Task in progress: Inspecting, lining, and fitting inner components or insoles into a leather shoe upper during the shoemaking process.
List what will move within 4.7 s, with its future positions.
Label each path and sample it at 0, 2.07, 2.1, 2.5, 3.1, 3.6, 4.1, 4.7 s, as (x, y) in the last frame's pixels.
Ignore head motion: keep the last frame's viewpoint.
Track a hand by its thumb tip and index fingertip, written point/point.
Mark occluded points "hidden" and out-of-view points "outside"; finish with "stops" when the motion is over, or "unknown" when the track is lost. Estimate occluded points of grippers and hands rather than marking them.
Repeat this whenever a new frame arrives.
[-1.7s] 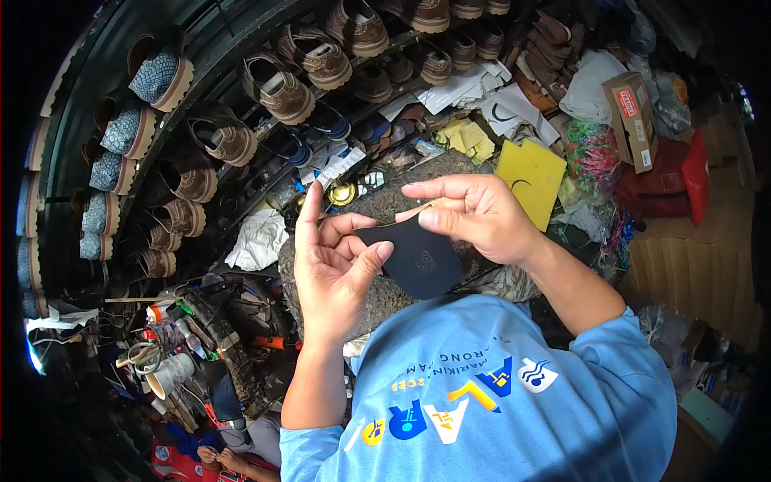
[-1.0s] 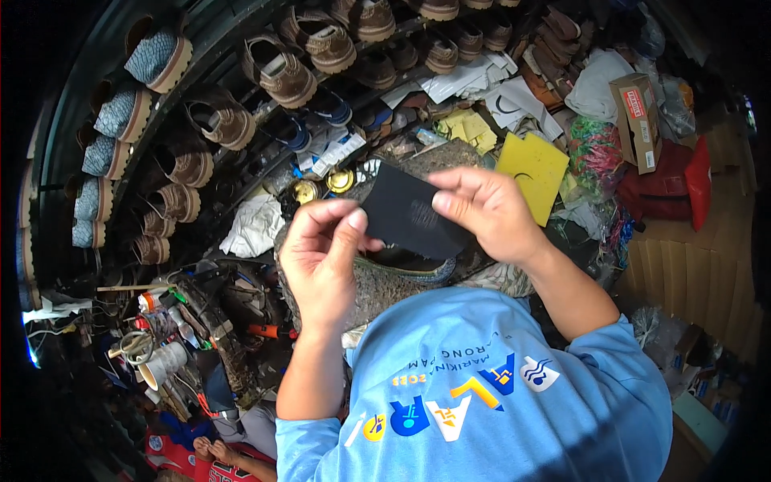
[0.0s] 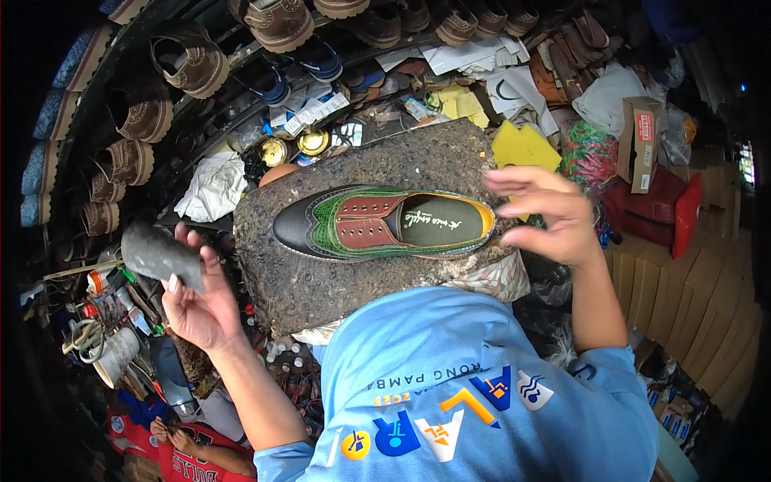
black leather insole pad: (161, 255) (460, 224) (460, 225) (458, 221) (438, 216) (426, 218) (431, 212) (420, 243)
green, brown and black leather brogue shoe: (383, 224) (381, 219) (382, 219) (384, 219) (378, 223) (382, 226) (383, 220) (413, 171)
left hand: (173, 284)/(166, 237) (423, 251)/(423, 242) (423, 250)/(423, 242) (423, 242)/(420, 234) (420, 244)/(413, 235) (411, 251)/(401, 249) (414, 263)/(428, 243) (388, 292)/(403, 282)
right hand: (505, 235)/(503, 215) (461, 251)/(474, 206) (461, 250)/(474, 206) (460, 247)/(472, 204) (461, 237)/(460, 233) (458, 238)/(461, 232) (458, 249)/(424, 216) (508, 131)/(390, 118)

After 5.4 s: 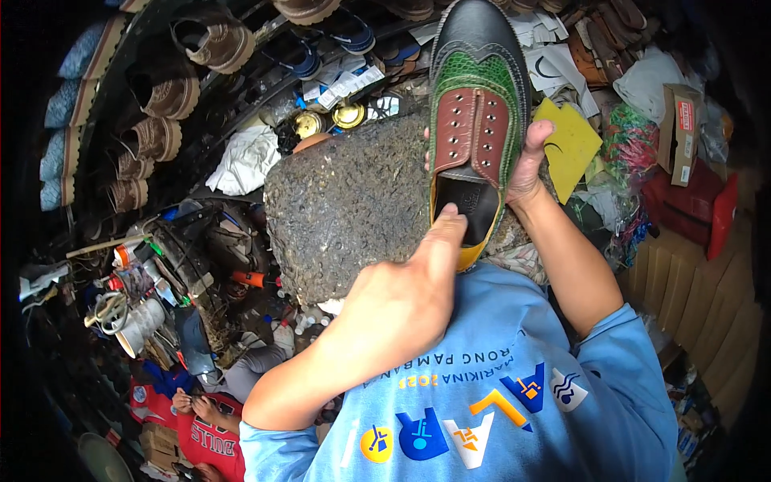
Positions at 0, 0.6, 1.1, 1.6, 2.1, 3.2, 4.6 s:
black leather insole pad: (467, 207) (475, 194) (455, 187) (460, 174) (459, 181) (477, 203) hidden
green, brown and black leather brogue shoe: (475, 135) (472, 132) (428, 145) (428, 137) (427, 138) (493, 135) (428, 118)
left hand: (436, 289)/(444, 222) (439, 283)/(454, 238) (465, 258)/(480, 234) (431, 198)/(429, 181) (434, 205)/(424, 198) (444, 279)/(468, 214) (437, 160)/(439, 133)
right hand: (561, 129)/(452, 98) (558, 111)/(440, 102) (511, 111)/(518, 97) (493, 236)/(489, 223) (492, 232)/(494, 224) (582, 124)/(465, 101) (487, 64)/(404, 84)

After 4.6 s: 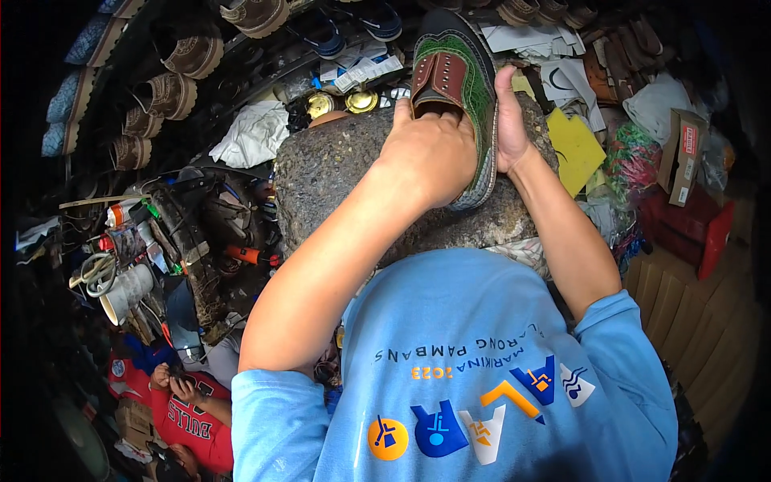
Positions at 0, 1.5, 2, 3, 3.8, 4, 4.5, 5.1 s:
black leather insole pad: hidden hidden (457, 146) (457, 139) (455, 153) (454, 156) (453, 166) hidden
green, brown and black leather brogue shoe: (453, 106) (431, 110) (453, 103) (460, 99) (442, 105) (448, 110) stops
left hand: (458, 147)/(460, 123) (409, 163)/(409, 156) (443, 226)/(461, 170) (471, 224)/(471, 161) (503, 209)/(439, 148) (496, 241)/(448, 157) (465, 241)/(448, 197) (475, 231)/(457, 160)
right hand: (517, 64)/(431, 72) (448, 78)/(409, 90) (521, 84)/(429, 72) (530, 88)/(443, 76) (508, 80)/(420, 75) (501, 89)/(432, 79) (499, 92)/(434, 80) (511, 93)/(436, 81)

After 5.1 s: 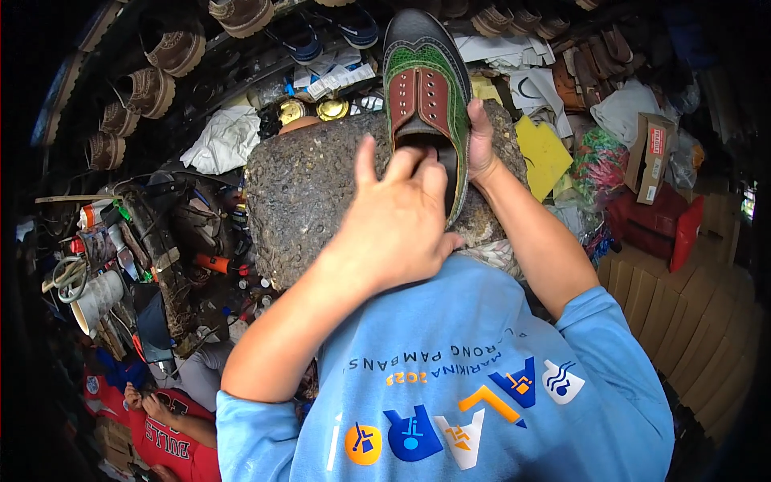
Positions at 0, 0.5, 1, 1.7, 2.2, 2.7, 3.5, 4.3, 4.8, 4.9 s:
black leather insole pad: hidden hidden (441, 155) (420, 176) (424, 176) (428, 178) hidden hidden (419, 165) (409, 172)
green, brown and black leather brogue shoe: (426, 117) (429, 114) (428, 119) (410, 123) (413, 126) (417, 126) (429, 103) (415, 122) (413, 124) (408, 126)
left hand: (450, 231)/(432, 162) (459, 232)/(451, 156) (414, 226)/(443, 191) (396, 233)/(418, 218) (393, 246)/(410, 183) (401, 258)/(408, 199) (447, 159)/(439, 152) (414, 197)/(426, 178) (445, 265)/(426, 180) (438, 278)/(403, 218)
right hand: (485, 99)/(410, 88) (493, 98)/(409, 85) (494, 99)/(405, 94) (452, 94)/(397, 91) (456, 97)/(400, 91) (466, 97)/(401, 92) (491, 83)/(412, 82) (466, 87)/(396, 85) (459, 90)/(398, 89) (451, 87)/(394, 88)

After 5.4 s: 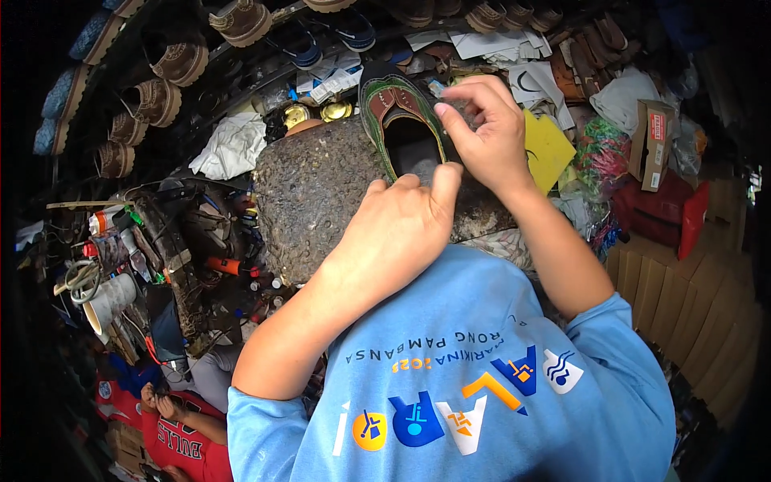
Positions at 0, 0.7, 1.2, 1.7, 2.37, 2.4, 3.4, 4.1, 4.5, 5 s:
black leather insole pad: (417, 157) hidden hidden hidden hidden hidden (401, 170) (429, 150) (436, 160) (441, 182)
green, brown and black leather brogue shoe: (405, 130) (402, 122) (413, 127) (409, 131) (409, 125) (412, 126) (381, 136) (431, 111) (425, 114) (435, 119)
left hand: (431, 213)/(439, 169) (406, 218)/(440, 209) (379, 173)/(395, 166) (365, 176)/(357, 176) (367, 163)/(361, 164) (367, 162)/(361, 163) (422, 242)/(407, 225) (465, 251)/(448, 164) (458, 247)/(439, 169) (441, 248)/(454, 202)
right hand: (439, 110)/(448, 91) (421, 174)/(418, 166) (400, 223)/(397, 220) (393, 231)/(393, 223) (413, 214)/(413, 208) (417, 213)/(417, 206) (489, 135)/(470, 122) (507, 84)/(413, 80) (495, 84)/(405, 85) (507, 96)/(416, 89)

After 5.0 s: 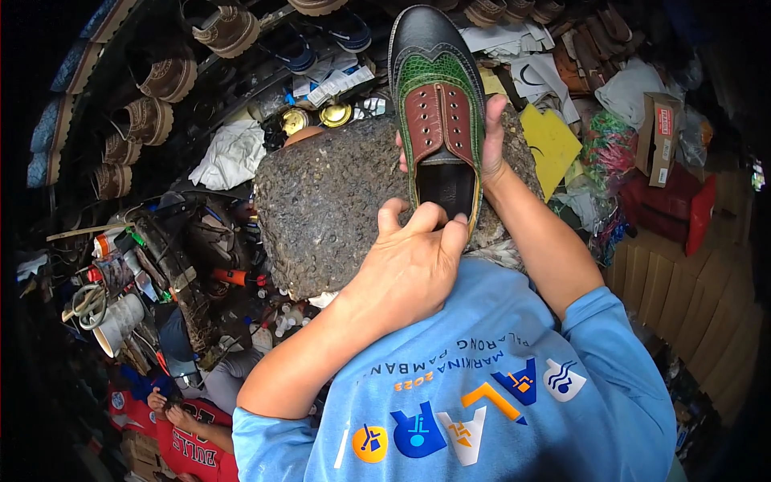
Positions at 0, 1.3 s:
black leather insole pad: (446, 190) (486, 178)
green, brown and black leather brogue shoe: (437, 127) (475, 128)
left hand: (447, 261)/(460, 215) (436, 278)/(391, 192)
right hand: (511, 99)/(416, 93) (533, 109)/(431, 97)

